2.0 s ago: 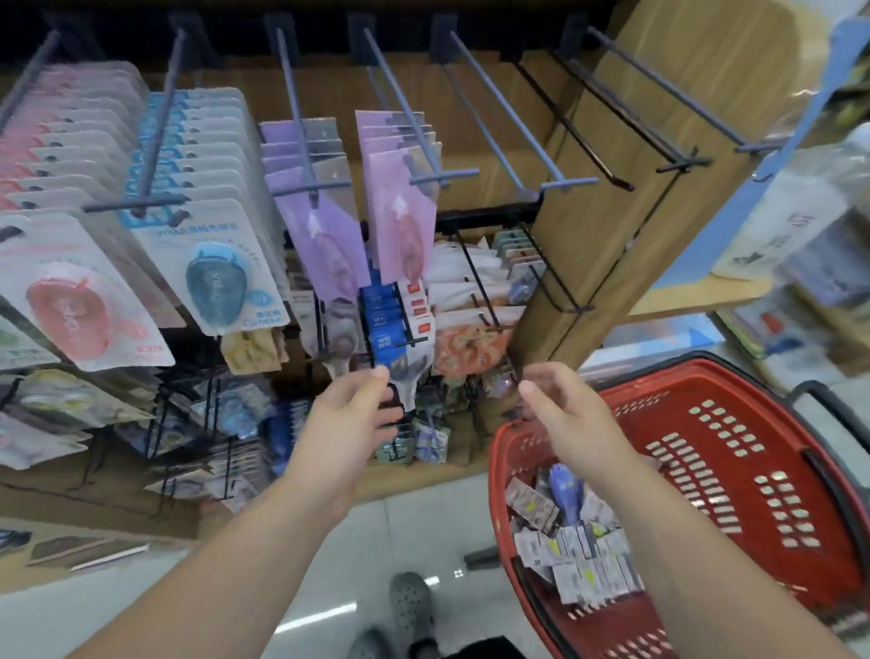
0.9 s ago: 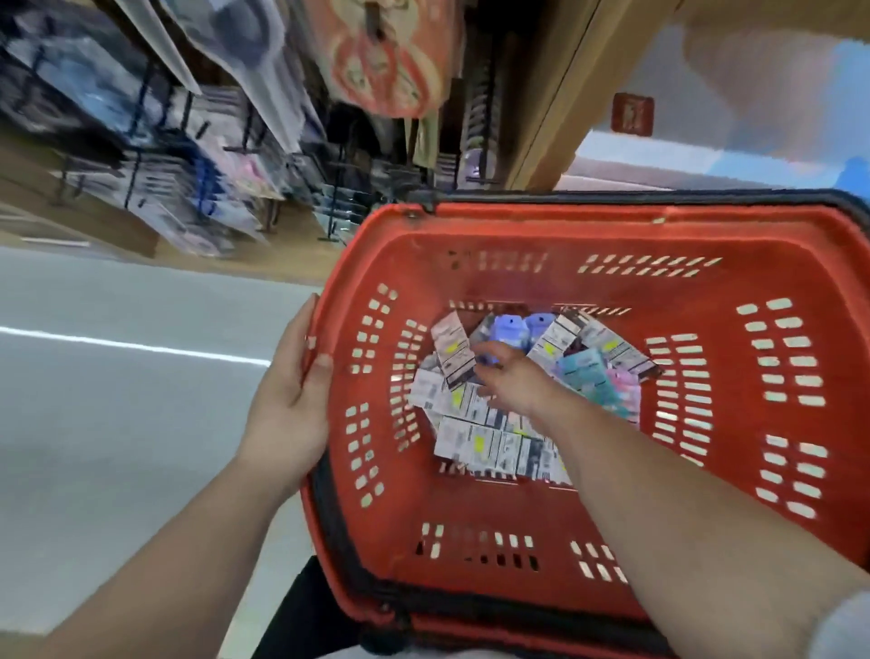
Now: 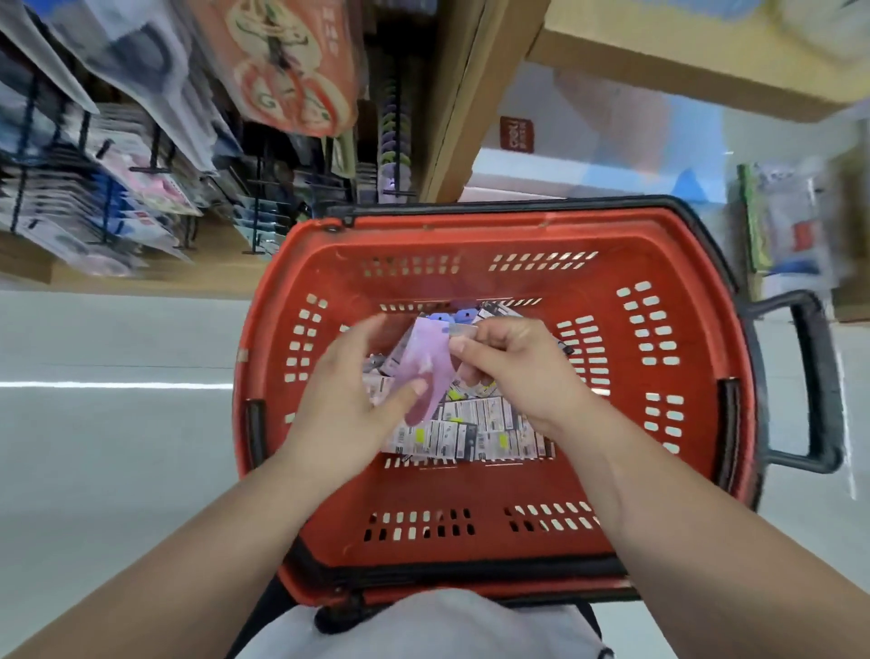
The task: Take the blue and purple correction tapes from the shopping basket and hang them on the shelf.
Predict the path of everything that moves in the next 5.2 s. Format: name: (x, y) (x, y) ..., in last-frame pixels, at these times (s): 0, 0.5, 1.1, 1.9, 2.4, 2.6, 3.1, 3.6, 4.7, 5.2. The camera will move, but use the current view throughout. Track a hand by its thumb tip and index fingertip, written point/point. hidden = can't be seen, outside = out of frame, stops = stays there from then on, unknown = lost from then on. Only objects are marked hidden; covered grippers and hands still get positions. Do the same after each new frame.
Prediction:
pink correction tape pack: (424, 367) (389, 406) (375, 378) (405, 386) (387, 370) (381, 371) (387, 370) hidden hidden hidden
blue correction tape pack: hidden (469, 376) (461, 338) (450, 390) (398, 372) (386, 376) (396, 379) (433, 383) (395, 388) (407, 407)
blue correction tape pack: (481, 329) (481, 329) (481, 329) (481, 329) (481, 329) (470, 344) (487, 349) (454, 376) (410, 384) (416, 399)
purple correction tape pack: (532, 334) (532, 334) (532, 334) (532, 334) (532, 334) (532, 334) (532, 334) (532, 334) (523, 346) (462, 389)
left hand: (419, 382)/(395, 327) (394, 388)/(399, 397) (377, 360)/(378, 353) (439, 365)/(430, 356) (415, 357)/(409, 348) (407, 359)/(394, 345) (415, 358)/(401, 337) (465, 361)/(450, 343) (430, 372)/(407, 349) (440, 382)/(441, 360)
right hand: (457, 347)/(466, 370) (483, 389)/(487, 379) (503, 341)/(497, 337) (456, 376)/(459, 367) (453, 335)/(459, 336) (453, 328)/(484, 336) (495, 351)/(495, 362) (467, 362)/(484, 387) (511, 343)/(527, 356) (475, 387)/(470, 346)

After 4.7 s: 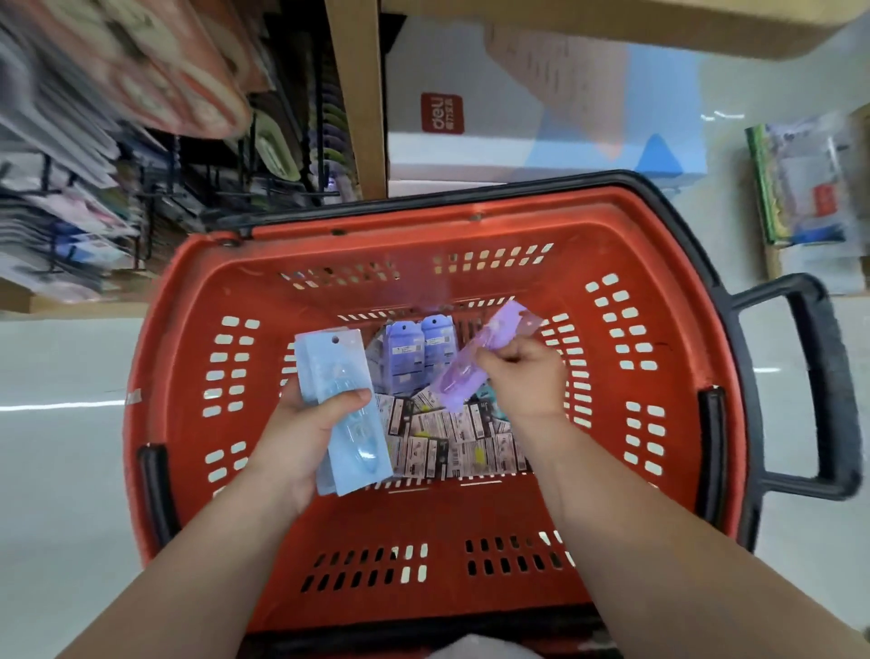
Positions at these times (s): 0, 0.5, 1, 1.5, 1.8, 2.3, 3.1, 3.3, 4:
blue correction tape pack: (333, 414) (340, 439) (339, 440) (305, 443) (305, 438) (323, 449) hidden hidden hidden
blue correction tape pack: (348, 410) (334, 457) (321, 455) (304, 441) (298, 440) (304, 492) (278, 530) (264, 528) (231, 502)
purple correction tape pack: (485, 355) (399, 418) (373, 434) (339, 438) (341, 432) (365, 447) (359, 441) (352, 447) (322, 444)
purple correction tape pack: hidden hidden hidden (443, 418) (432, 401) (404, 392) (420, 407) (406, 405) (360, 411)
left hand: (371, 394)/(348, 369) (372, 409)/(381, 380) (393, 421)/(391, 385) (359, 422)/(352, 401) (364, 418)/(349, 395) (405, 440)/(386, 388) (383, 411)/(383, 361) (376, 414)/(374, 363) (351, 403)/(354, 365)
right hand: (472, 352)/(489, 366) (408, 415)/(403, 366) (396, 425)/(384, 388) (462, 418)/(478, 396) (432, 389)/(423, 379) (433, 363)/(407, 385) (422, 398)/(407, 374) (413, 409)/(386, 378) (375, 394)/(354, 388)

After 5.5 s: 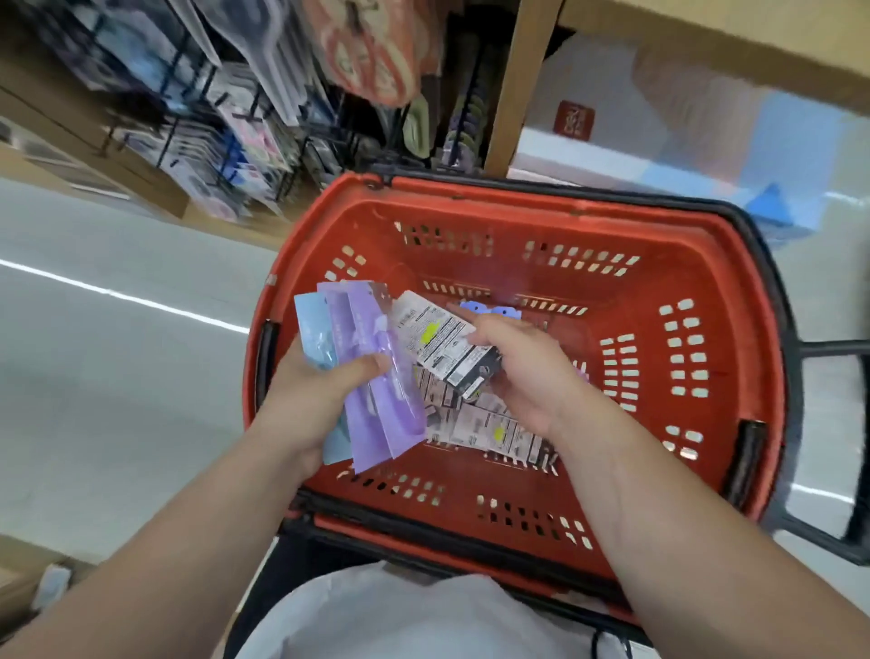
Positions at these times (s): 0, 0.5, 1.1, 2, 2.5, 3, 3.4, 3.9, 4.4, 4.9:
blue correction tape pack: (324, 370) (355, 383) (25, 338) outside hidden outside outside outside outside outside
purple correction tape pack: (353, 380) (407, 408) outside outside hidden hidden hidden outside outside hidden
purple correction tape pack: (386, 370) (456, 380) (96, 348) outside hidden hidden outside outside hidden outside
pink correction tape pack: (443, 344) (507, 365) (164, 297) outside hidden outside outside stops
left hand: (393, 367)/(374, 326) (448, 361)/(441, 323) (49, 319)/(193, 274) outside unknown
right hand: (464, 340)/(441, 322) (519, 382)/(507, 272) (110, 349)/(218, 284) outside unknown

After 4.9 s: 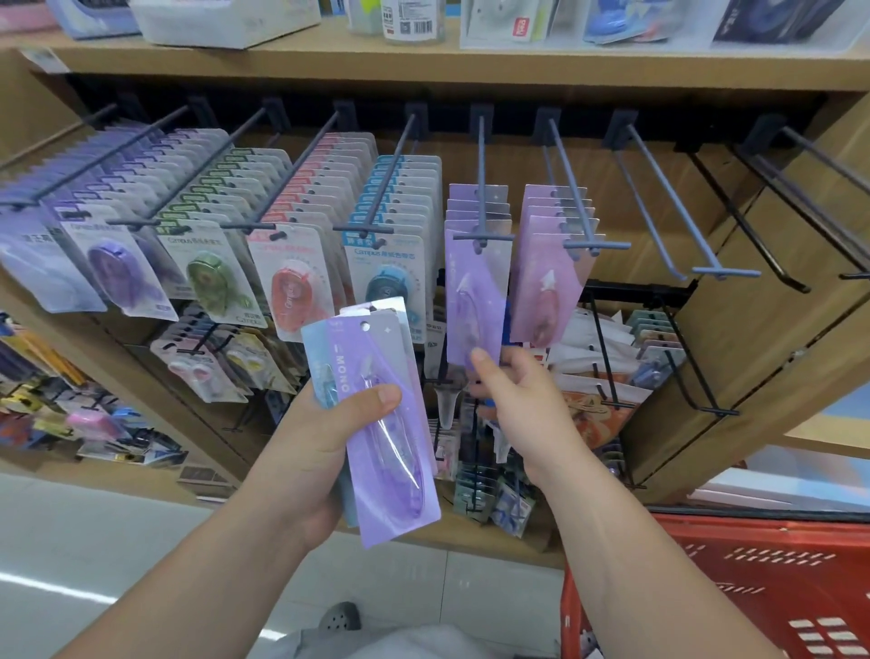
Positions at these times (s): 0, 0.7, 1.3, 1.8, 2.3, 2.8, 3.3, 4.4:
pink correction tape pack: hidden hidden (425, 382) (422, 381) (459, 382) (495, 382) (570, 417) (539, 358)
blue correction tape pack: hidden (417, 394) (406, 389) (405, 386) (446, 371) (489, 423) (551, 425) (569, 399)
blue correction tape pack: (333, 414) (392, 415) (377, 402) (369, 394) (421, 394) (574, 406) (720, 379) (658, 263)
purple correction tape pack: (383, 428) (454, 408) (485, 331) (479, 303) (478, 290) stops
left hand: (399, 407)/(395, 369) (430, 367)/(437, 355) (421, 385)/(402, 353) (409, 383)/(397, 346) (463, 379)/(449, 347) (507, 402)/(519, 365) (560, 406)/(561, 376) (613, 399)/(557, 348)
right hand: (474, 343)/(474, 344) (453, 416)/(463, 388) (478, 341)/(497, 319) (469, 336)/(484, 323) (410, 457)/(453, 397) (550, 432)/(548, 413) (692, 405)/(679, 379) (588, 419)/(598, 392)

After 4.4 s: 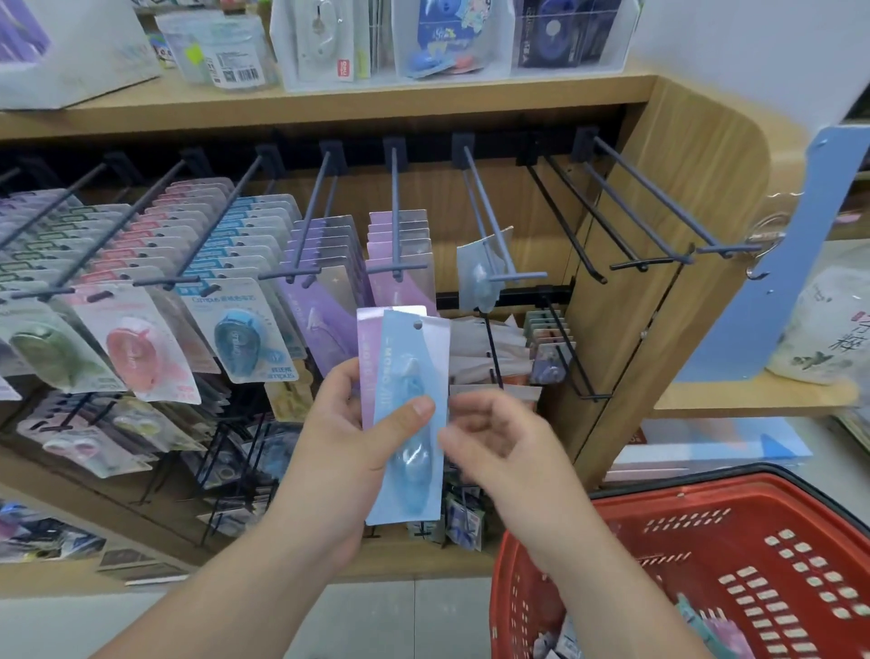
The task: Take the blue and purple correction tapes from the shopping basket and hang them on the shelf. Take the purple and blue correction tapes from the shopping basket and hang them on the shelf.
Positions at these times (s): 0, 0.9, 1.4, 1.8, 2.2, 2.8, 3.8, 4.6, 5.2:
pink correction tape pack: (377, 380) (404, 355) (400, 336) (402, 331) (402, 328) (397, 327) (394, 328) (402, 317) (405, 309)
blue correction tape pack: (411, 416) (511, 372) (520, 363) (505, 347) (505, 351) (502, 350) (494, 358) (484, 300) (482, 300)
left hand: (443, 410)/(402, 366) (399, 352)/(405, 333) (394, 336)/(410, 361) (394, 331)/(411, 356) (394, 330)/(411, 355) (392, 331)/(408, 349) (386, 333)/(405, 364) (396, 327)/(412, 345) (452, 509)/(449, 511)
right hand: (434, 431)/(445, 403) (507, 412)/(523, 372) (528, 395)/(531, 357) (505, 377)/(514, 343) (502, 383)/(514, 351) (504, 378)/(519, 349) (495, 386)/(513, 358) (487, 329)/(503, 298) (620, 596)/(625, 597)

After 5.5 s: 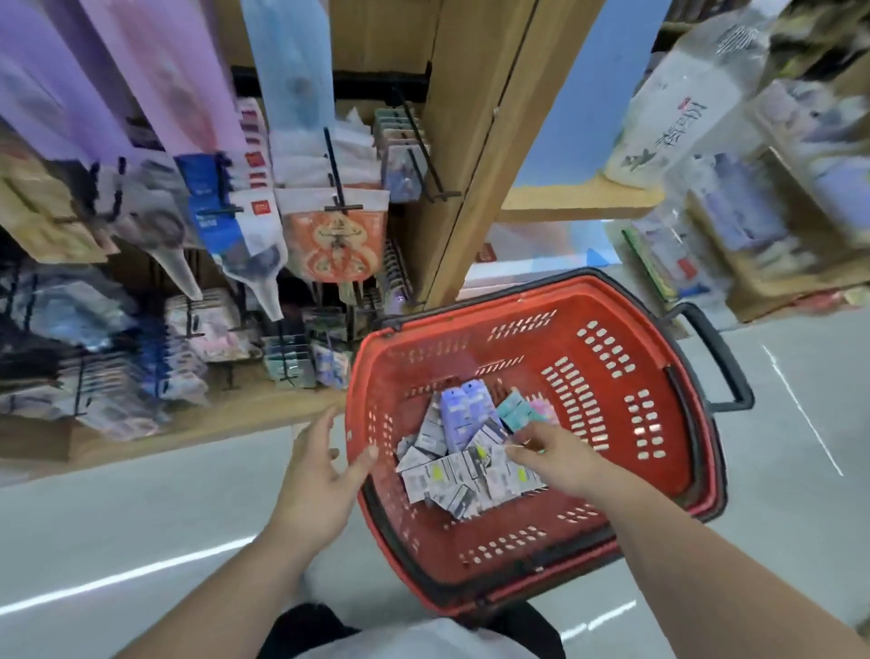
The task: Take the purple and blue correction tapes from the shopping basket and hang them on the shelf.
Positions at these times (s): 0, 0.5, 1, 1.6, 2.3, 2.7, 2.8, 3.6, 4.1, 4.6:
purple correction tape pack: (438, 477) (438, 477) (444, 467) (458, 455) (442, 457) (448, 440) (454, 432) (461, 420) (453, 427) (445, 450)
purple correction tape pack: hidden hidden hidden (530, 466) (509, 472) (513, 451) (508, 435) (502, 389) (501, 401) (453, 421)
left hand: (380, 441)/(345, 390) (397, 487)/(341, 450) (404, 478)/(351, 445) (474, 457)/(459, 450) (463, 461)/(450, 464) (466, 449)/(454, 432) (472, 439)/(460, 422) (500, 418)/(488, 397) (470, 396)/(469, 390) (464, 413)/(460, 414)
right hand: (503, 448)/(513, 444) (486, 455)/(487, 445) (463, 447)/(461, 443) (518, 412)/(518, 419) (538, 471)/(537, 458) (523, 434)/(527, 434) (520, 424)/(526, 422) (507, 405)/(499, 402) (501, 410)/(492, 384) (495, 408)/(490, 400)

